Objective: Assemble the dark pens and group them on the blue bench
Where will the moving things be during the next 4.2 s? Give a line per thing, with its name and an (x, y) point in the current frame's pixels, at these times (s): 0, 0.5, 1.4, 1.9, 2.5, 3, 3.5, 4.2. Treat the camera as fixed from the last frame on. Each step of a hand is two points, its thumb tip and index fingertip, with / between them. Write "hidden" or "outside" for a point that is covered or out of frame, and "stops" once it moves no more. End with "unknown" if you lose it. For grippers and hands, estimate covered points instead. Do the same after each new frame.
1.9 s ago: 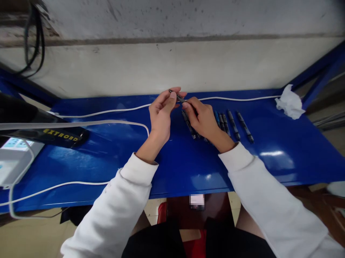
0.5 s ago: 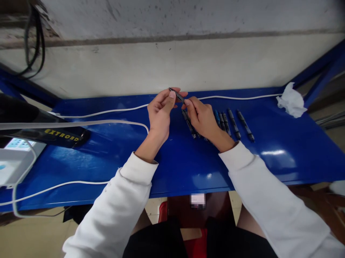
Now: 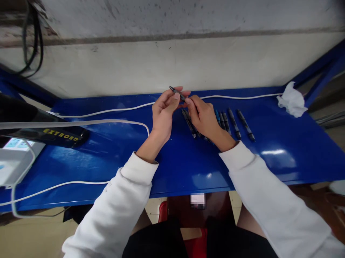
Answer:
dark pen: (182, 97) (181, 99) (181, 99) (181, 101) (176, 100) (146, 89) (158, 92) (169, 95)
left hand: (183, 89)/(182, 92) (183, 90)/(181, 91) (184, 92)/(179, 99) (184, 94)/(179, 98) (176, 88)/(172, 97) (136, 80)/(146, 86) (149, 81)/(156, 87) (163, 82)/(167, 87)
right hand: (187, 102)/(183, 106) (182, 106)/(183, 105) (183, 104)/(181, 105) (182, 104)/(180, 107) stops

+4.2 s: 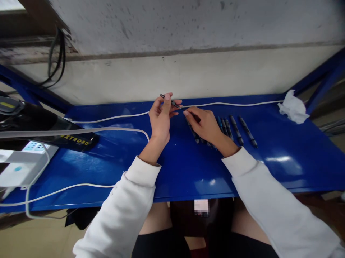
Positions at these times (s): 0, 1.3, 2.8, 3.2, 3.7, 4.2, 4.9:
dark pen: (174, 103) (160, 99) (190, 111) (189, 111) (187, 109) (186, 110) (184, 109)
left hand: (169, 92)/(172, 95) (160, 92)/(159, 94) (196, 108)/(194, 108) (196, 107)/(193, 109) (192, 105)/(191, 109) (190, 103)/(189, 108) (188, 101)/(187, 111)
right hand: (184, 113)/(184, 117) (188, 109)/(191, 115) (186, 115)/(194, 114) (186, 115)/(193, 111) (185, 112)/(193, 113) (185, 114)/(192, 113) (185, 113)/(187, 112)

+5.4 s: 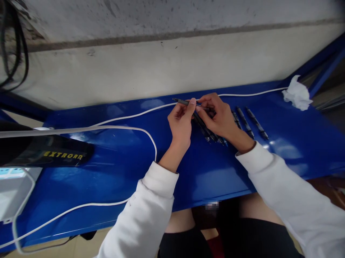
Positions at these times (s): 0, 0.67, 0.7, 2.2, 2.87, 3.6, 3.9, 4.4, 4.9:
dark pen: (191, 105) (192, 105) (192, 105) (190, 104) (190, 104) (190, 104) (191, 102) (191, 104) (216, 81)
left hand: (196, 97)/(195, 105) (197, 96)/(194, 104) (197, 96)/(194, 104) (194, 96)/(193, 105) (193, 96)/(195, 107) (191, 94)/(192, 108) (193, 94)/(196, 99) (194, 99)/(196, 102) (205, 126)/(204, 119)
right hand: (195, 109)/(197, 104) (195, 109)/(193, 108) (195, 110)/(194, 107) (196, 109)/(195, 112) (197, 108)/(197, 115) (196, 109)/(196, 112) (200, 104)/(198, 114) (204, 98)/(199, 115) (223, 84)/(221, 90)

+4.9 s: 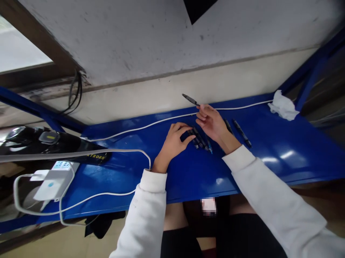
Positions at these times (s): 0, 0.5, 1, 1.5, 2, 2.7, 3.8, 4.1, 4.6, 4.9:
dark pen: (195, 103) (208, 113) (220, 111) (212, 116) (212, 116) (247, 114) (246, 130) (246, 127) (243, 130) (242, 132)
grey pen with clear barrel: (194, 140) (194, 140) (194, 140) (184, 131) (180, 132) (181, 130) (183, 131) stops
left hand: (194, 136)/(194, 129) (193, 136)/(193, 132) (190, 133)/(189, 132) (184, 133)/(184, 127) (179, 125)/(179, 124) (176, 124)/(172, 125) (179, 125)/(175, 125) stops
right hand: (199, 105)/(201, 109) (201, 102)/(206, 106) (231, 101)/(227, 114) (231, 97)/(224, 116) (232, 95)/(222, 116) (239, 108)/(230, 110) (239, 130)/(236, 125) (242, 128)/(244, 124) (238, 134)/(237, 132) (238, 134)/(237, 132)

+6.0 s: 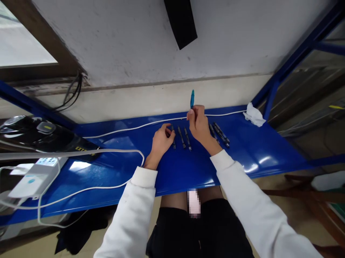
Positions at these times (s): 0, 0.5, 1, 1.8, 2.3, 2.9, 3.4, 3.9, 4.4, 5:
light blue pen: (192, 106) (174, 128) (176, 128) (175, 128) (174, 129) (174, 128) stops
left hand: (175, 133)/(173, 126) (174, 129)/(174, 126) (168, 120)/(169, 119) (169, 120)/(169, 124) (169, 121)/(169, 124) (169, 121)/(169, 124) (169, 120)/(169, 124) (170, 120)/(169, 119) (171, 121)/(167, 125) (171, 121)/(167, 126)
right hand: (190, 112)/(190, 111) (174, 129)/(176, 133) (174, 129)/(176, 135) (174, 128)/(175, 136) (174, 128)/(175, 136) (174, 129)/(175, 137) (174, 130)/(175, 135) (174, 128)/(176, 133) (174, 131)/(177, 130) (176, 128)/(174, 128)

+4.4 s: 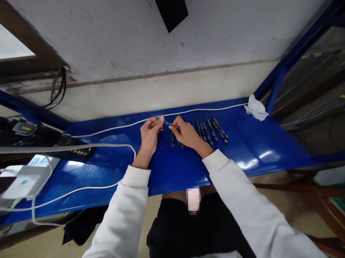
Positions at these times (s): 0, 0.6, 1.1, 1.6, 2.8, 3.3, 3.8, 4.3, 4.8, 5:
light blue pen: (169, 124) (169, 123) (168, 123) (157, 119) (155, 120) (164, 122) (148, 117) (152, 119) stops
left hand: (164, 118)/(160, 122) (164, 118)/(161, 122) (166, 118)/(162, 124) (150, 112)/(150, 123) (148, 112)/(150, 121) (169, 120)/(167, 120) (151, 114)/(148, 115) (155, 115)/(153, 117) (160, 116)/(157, 118) (157, 115)/(155, 118)
right hand: (169, 128)/(171, 127) (170, 124)/(168, 125) (170, 125)/(168, 126) (171, 124)/(170, 127) (170, 125)/(170, 127) (170, 125)/(171, 128) (171, 121)/(176, 121) (170, 123)/(172, 126) (169, 126)/(170, 128) (169, 125)/(170, 128)

